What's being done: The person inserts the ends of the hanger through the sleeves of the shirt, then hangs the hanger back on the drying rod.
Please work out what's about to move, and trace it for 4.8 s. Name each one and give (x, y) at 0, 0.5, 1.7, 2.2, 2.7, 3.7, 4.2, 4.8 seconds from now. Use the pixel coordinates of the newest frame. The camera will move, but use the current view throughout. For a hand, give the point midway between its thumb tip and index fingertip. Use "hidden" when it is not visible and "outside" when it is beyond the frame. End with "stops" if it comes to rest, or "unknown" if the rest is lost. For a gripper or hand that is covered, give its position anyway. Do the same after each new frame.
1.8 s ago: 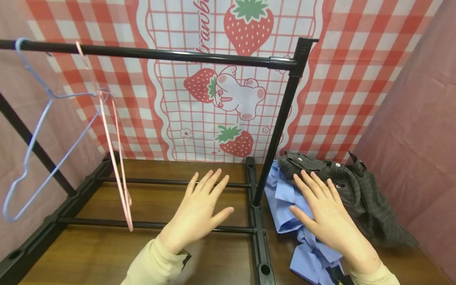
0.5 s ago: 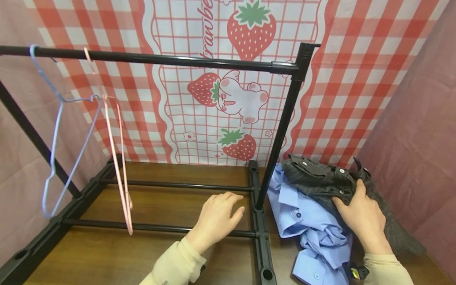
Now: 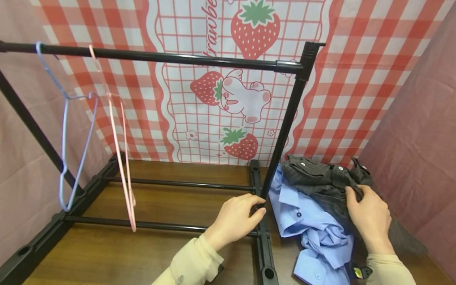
dark gray pinstriped shirt: (341, 194) (337, 192) (319, 185) (314, 191) (307, 197) (294, 208) (290, 213) (277, 213)
left hand: (268, 204) (273, 206) (276, 205) (274, 199) (267, 189) (264, 202) (254, 211) (221, 184)
right hand: (354, 186) (351, 193) (347, 174) (333, 181) (316, 187) (306, 194) (313, 196) (298, 203)

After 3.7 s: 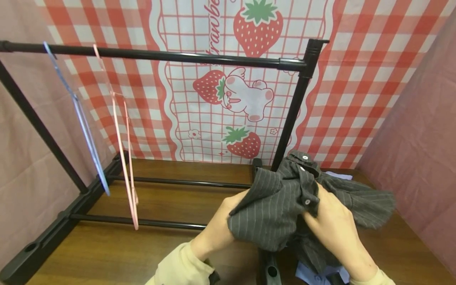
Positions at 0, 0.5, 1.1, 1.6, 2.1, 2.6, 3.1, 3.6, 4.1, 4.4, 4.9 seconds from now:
dark gray pinstriped shirt: (299, 206) (297, 211) (283, 212) (274, 206) (273, 225) (278, 230) (268, 238) (270, 238) (268, 240) (266, 240) (264, 234)
left hand: (267, 200) (257, 210) (224, 182) (214, 172) (235, 199) (238, 231) (239, 250) (236, 243) (223, 226) (231, 232) (229, 215)
right hand: (309, 193) (317, 195) (301, 202) (267, 221) (249, 263) (256, 267) (266, 231) (287, 206) (291, 208) stops

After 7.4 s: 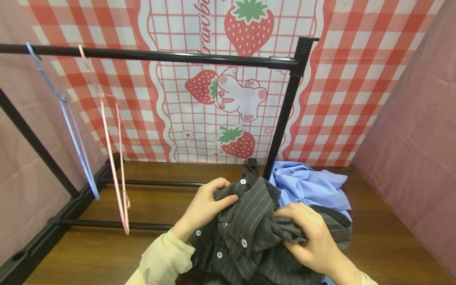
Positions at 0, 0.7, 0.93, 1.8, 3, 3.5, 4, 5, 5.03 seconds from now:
dark gray pinstriped shirt: (256, 236) (252, 226) (250, 224) (265, 235) (263, 240) (256, 246) (256, 242) (255, 233) (255, 233)
left hand: (240, 195) (220, 174) (207, 173) (255, 249) (263, 270) (242, 215) (208, 199) (204, 198) (208, 197)
right hand: (282, 223) (307, 195) (313, 190) (316, 196) (265, 198) (273, 209) (282, 200) (302, 191) (301, 191)

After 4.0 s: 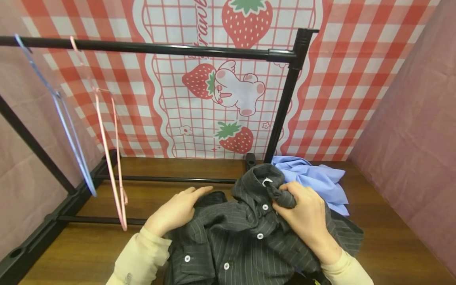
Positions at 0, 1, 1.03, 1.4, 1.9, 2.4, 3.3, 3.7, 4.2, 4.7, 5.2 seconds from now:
dark gray pinstriped shirt: (255, 237) (254, 229) (254, 228) (251, 235) (250, 233) (245, 228) (249, 229) (250, 230) (250, 230) (250, 232) (249, 234)
left hand: (207, 195) (203, 194) (207, 193) (242, 178) (242, 179) (218, 170) (231, 178) (233, 175) (229, 177) (229, 178) (224, 182)
right hand: (281, 195) (301, 186) (300, 187) (287, 195) (276, 181) (280, 177) (293, 166) (297, 163) (290, 170) (279, 181) (284, 175)

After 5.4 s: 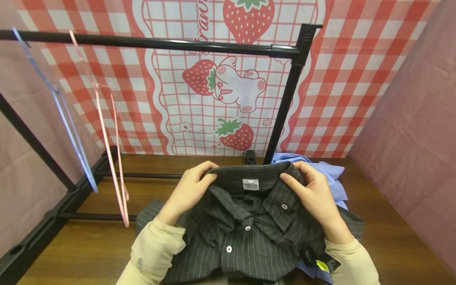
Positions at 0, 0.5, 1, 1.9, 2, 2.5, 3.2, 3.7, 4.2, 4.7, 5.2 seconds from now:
pink hanger: (105, 138) (105, 138) (105, 138) (105, 138) (107, 136) (111, 135) (134, 134) (164, 138) (184, 138) (186, 134) (189, 141)
left hand: (224, 171) (229, 176) (224, 179) (124, 155) (124, 154) (124, 147) (144, 144) (186, 166) (186, 117) (190, 112) (181, 139)
right hand: (286, 172) (286, 167) (234, 153) (247, 164) (254, 166) (280, 171) (288, 173) stops

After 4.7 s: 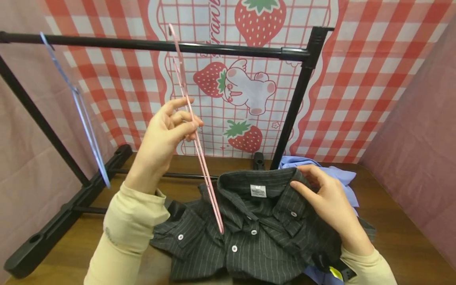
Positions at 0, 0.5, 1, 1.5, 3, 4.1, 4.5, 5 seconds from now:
pink hanger: (195, 135) (198, 141) (182, 147) (195, 146) (196, 106) (209, 108) (227, 108) (269, 123)
left hand: (200, 112) (190, 138) (186, 135) (174, 136) (159, 106) (173, 111) (189, 116) (219, 124)
right hand: (297, 175) (295, 175) (295, 175) (294, 176) (293, 176) (295, 173) (301, 169) (316, 166)

